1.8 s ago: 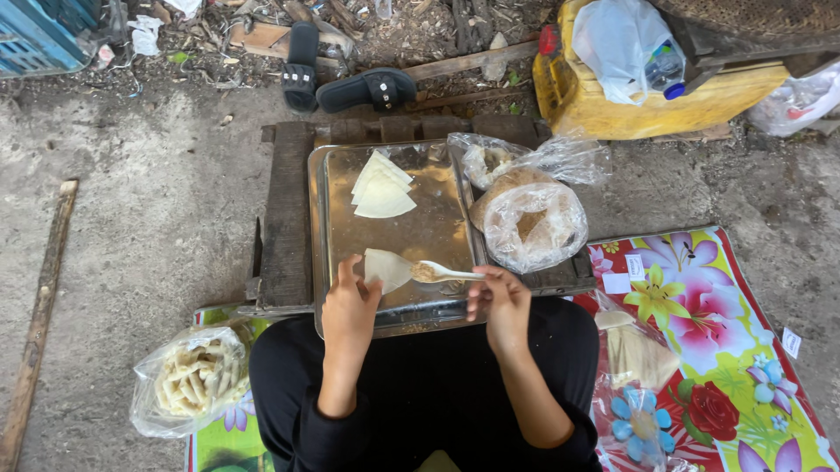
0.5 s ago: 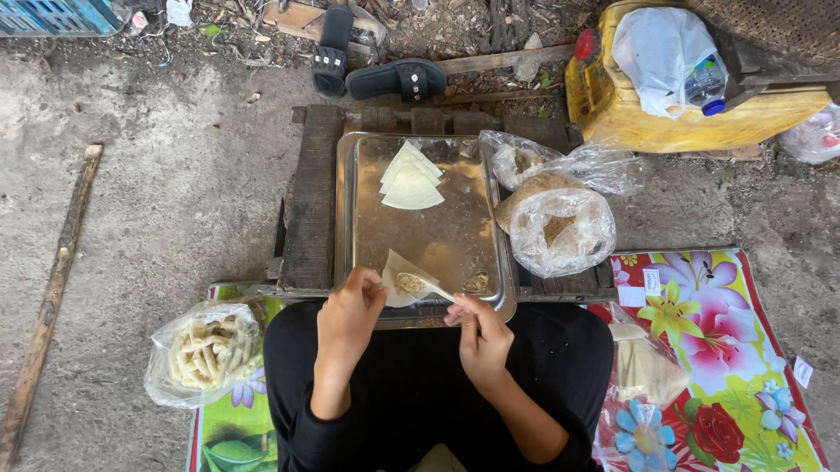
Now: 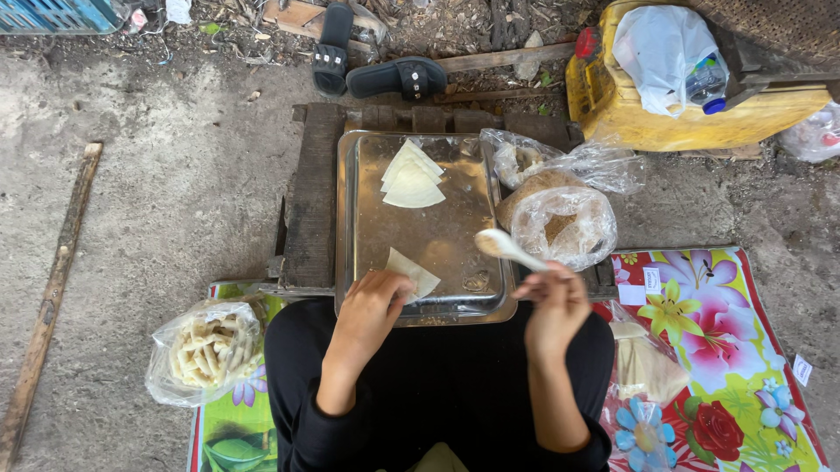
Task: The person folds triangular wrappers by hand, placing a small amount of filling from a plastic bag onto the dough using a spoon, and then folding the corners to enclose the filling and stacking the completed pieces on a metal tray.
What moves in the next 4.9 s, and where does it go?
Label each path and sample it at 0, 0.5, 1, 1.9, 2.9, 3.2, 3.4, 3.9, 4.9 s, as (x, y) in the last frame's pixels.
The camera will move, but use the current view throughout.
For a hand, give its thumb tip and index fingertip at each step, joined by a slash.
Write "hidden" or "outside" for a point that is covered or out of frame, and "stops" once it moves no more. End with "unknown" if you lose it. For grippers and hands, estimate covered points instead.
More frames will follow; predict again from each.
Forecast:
white plastic spoon: (512, 252) (556, 239) stops
triangular dough wrapper: (411, 275) (411, 276) (412, 278) (408, 280) (408, 268) (406, 263) stops
left hand: (403, 299)/(405, 288) (404, 303)/(404, 296) (401, 302)/(401, 294) (402, 306)/(402, 299) (404, 284)/(402, 279) (402, 276)/(398, 263) (403, 276)/(398, 273) (393, 277)/(395, 270) (401, 268)/(396, 250)
right hand: (558, 271)/(546, 263) (591, 263)/(594, 261) (553, 265)/(589, 244) (416, 316)/(422, 292) (410, 291)/(416, 278) (411, 271)/(411, 268) (407, 276)/(412, 267) (409, 280)/(411, 267) (412, 266)/(409, 254)

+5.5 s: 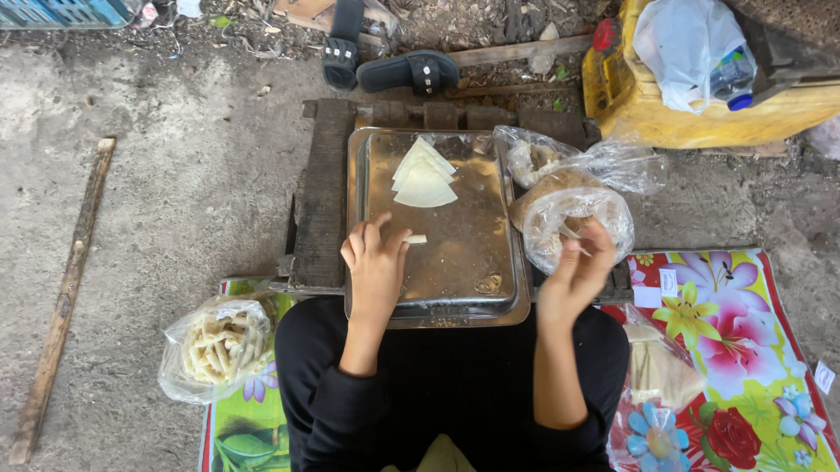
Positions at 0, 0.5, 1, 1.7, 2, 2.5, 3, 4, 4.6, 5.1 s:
white plastic spoon: (575, 237) (566, 238) (568, 235) (601, 233) (590, 235) (457, 267) (438, 268) (576, 249) (568, 232) (572, 239)
triangular dough wrapper: (413, 240) (198, 358) hidden hidden hidden hidden hidden hidden hidden hidden
triangular dough wrapper: (425, 189) (425, 189) (425, 189) (441, 184) (444, 190) (425, 267) stops
left hand: (406, 245)/(406, 228) (208, 358)/(173, 350) (343, 259)/(335, 246) (423, 203)/(415, 187) (420, 206)/(417, 194) (404, 296)/(399, 277) (398, 289)/(392, 282) (397, 281)/(392, 272) (415, 290)/(417, 275) (413, 291)/(416, 272)
right hand: (571, 239)/(590, 221) (571, 251)/(589, 244) (582, 244)/(579, 236) (650, 252)/(641, 248) (639, 253)/(630, 247) (501, 268)/(492, 262) (478, 284)/(468, 273) (610, 263)/(609, 254) (580, 248)/(588, 238) (449, 282)/(459, 269)

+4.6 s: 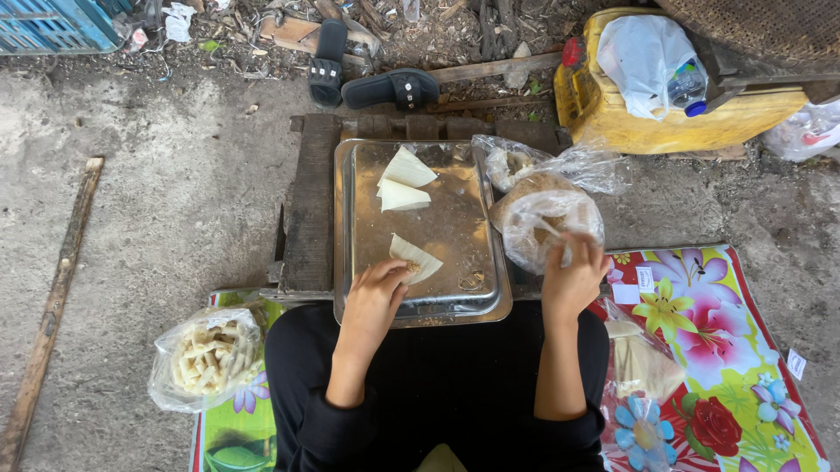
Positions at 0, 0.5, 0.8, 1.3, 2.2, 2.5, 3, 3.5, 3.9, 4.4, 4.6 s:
triangular dough wrapper: (413, 260) (414, 260) (408, 258) (404, 255) (400, 246) (402, 245) (403, 244) (403, 242) (403, 240) (417, 230) (415, 236)
left hand: (406, 288)/(408, 273) (404, 288)/(406, 269) (405, 288)/(407, 273) (398, 264)/(397, 260) (396, 255)/(392, 251) (396, 256)/(394, 250) (401, 255)/(399, 244) (397, 252)/(398, 241) (400, 249)/(398, 234) (420, 242)/(410, 212) (412, 243)/(408, 223)
right hand: (562, 245)/(569, 235) (439, 281)/(448, 268) (429, 280)/(422, 265) (413, 272)/(410, 264) (406, 253)/(406, 247) (406, 259)/(410, 253) (412, 253)/(410, 246) (407, 249)/(405, 240) (410, 245)/(409, 238) (510, 225)/(517, 202) (563, 227)/(576, 207)

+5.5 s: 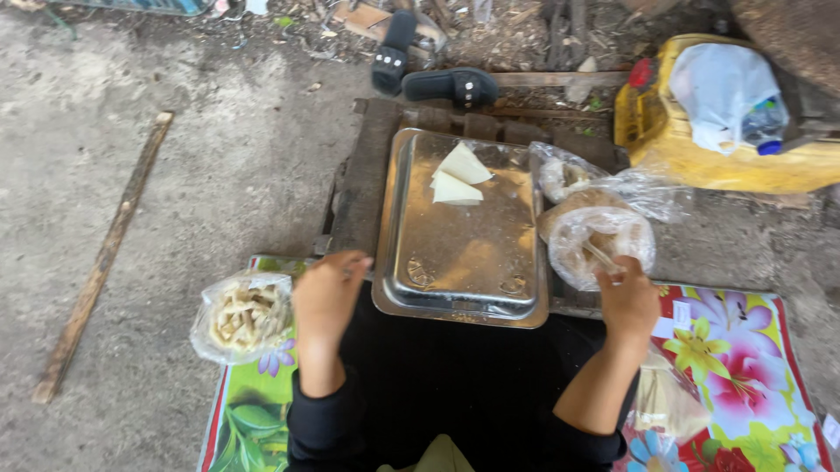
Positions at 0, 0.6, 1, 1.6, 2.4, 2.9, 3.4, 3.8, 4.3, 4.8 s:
white plastic spoon: (602, 257) (611, 247) (608, 244) (613, 249) (628, 261) (491, 274) (486, 276) (560, 257) (616, 256) (613, 248)
triangular dough wrapper: (454, 191) (468, 190) (469, 192) (452, 240) (477, 257) (470, 270) (469, 273) (473, 270) (478, 269) (481, 268)
left hand: (364, 264)/(357, 257) (451, 196)/(448, 191) (457, 194)/(453, 190) (468, 225)/(465, 228) (464, 257)/(467, 235) (456, 279)/(449, 244) (441, 294)/(439, 283) (447, 279)/(444, 276) (464, 289)/(467, 278) (468, 283)/(467, 276)
right hand: (601, 271)/(618, 261) (610, 253)/(614, 241) (622, 247)/(624, 238) (631, 255)/(625, 245) (675, 277)/(667, 271) (530, 280)/(520, 274) (524, 298)/(514, 291) (597, 290)/(588, 287) (626, 278)/(630, 260) (508, 303)/(501, 297)

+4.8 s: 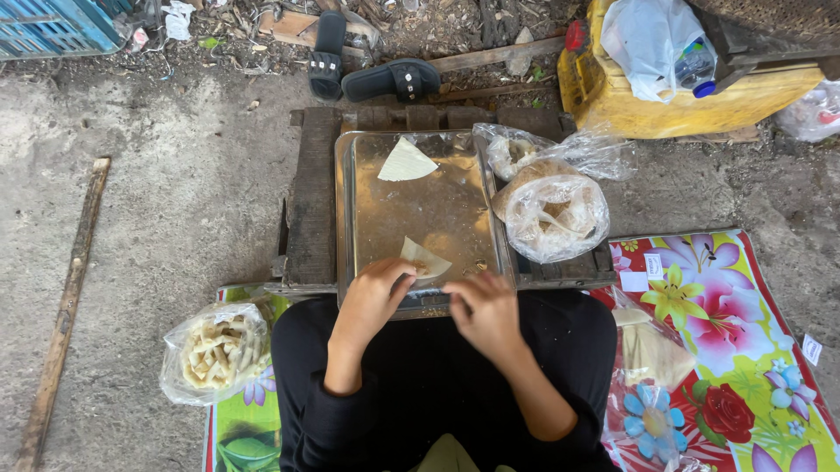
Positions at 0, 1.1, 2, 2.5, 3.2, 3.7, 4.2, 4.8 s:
triangular dough wrapper: (423, 261) (413, 254) (408, 249) (411, 248) (411, 248) (409, 245) (413, 236) (322, 247)
left hand: (413, 278)/(411, 271) (407, 255)/(406, 251) (410, 262)/(406, 255) (408, 257)/(404, 251) (405, 254)/(401, 248) (407, 249)/(401, 244) (406, 242)/(403, 230) (320, 261)/(315, 251)
right hand: (461, 289)/(453, 284) (418, 254)/(422, 250) (415, 264)/(418, 255) (414, 261)/(419, 250) (414, 252)/(414, 244) (418, 250)/(417, 242) (475, 218)/(475, 192) (591, 234)/(604, 213)

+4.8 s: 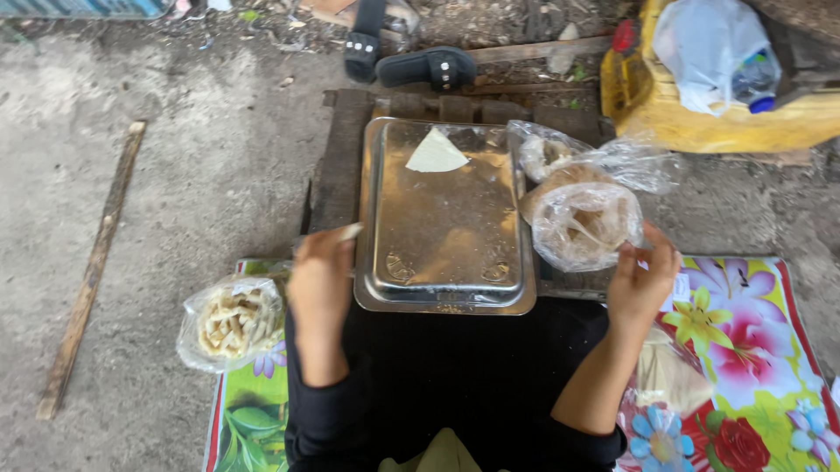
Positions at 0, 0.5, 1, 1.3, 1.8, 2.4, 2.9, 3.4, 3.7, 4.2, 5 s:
white plastic spoon: (587, 233) (587, 233) (597, 235) (590, 229) (605, 239) (557, 260) (489, 279) (484, 279) (482, 278) (495, 272) (585, 239)
triangular dough wrapper: (436, 153) (436, 153) (448, 158) (448, 154) (457, 142) (475, 276) (466, 275) stops
left hand: (344, 246)/(341, 235) (277, 272)/(255, 255) (432, 182)/(434, 167) (428, 171)/(427, 166) (438, 169)/(437, 161) (456, 299)/(447, 278) (442, 294)/(439, 286) (436, 291)/(437, 279) (439, 289)/(436, 280) (451, 294)/(452, 278) (445, 289)/(446, 282)
right hand: (627, 249)/(644, 229) (594, 250)/(612, 243) (614, 242)/(617, 237) (604, 239)/(605, 229) (638, 249)/(626, 246) (605, 273)/(594, 269) (524, 297)/(519, 291) (515, 299)/(510, 293) (514, 301)/(509, 296) (530, 297)/(525, 290) (576, 267)/(589, 255)

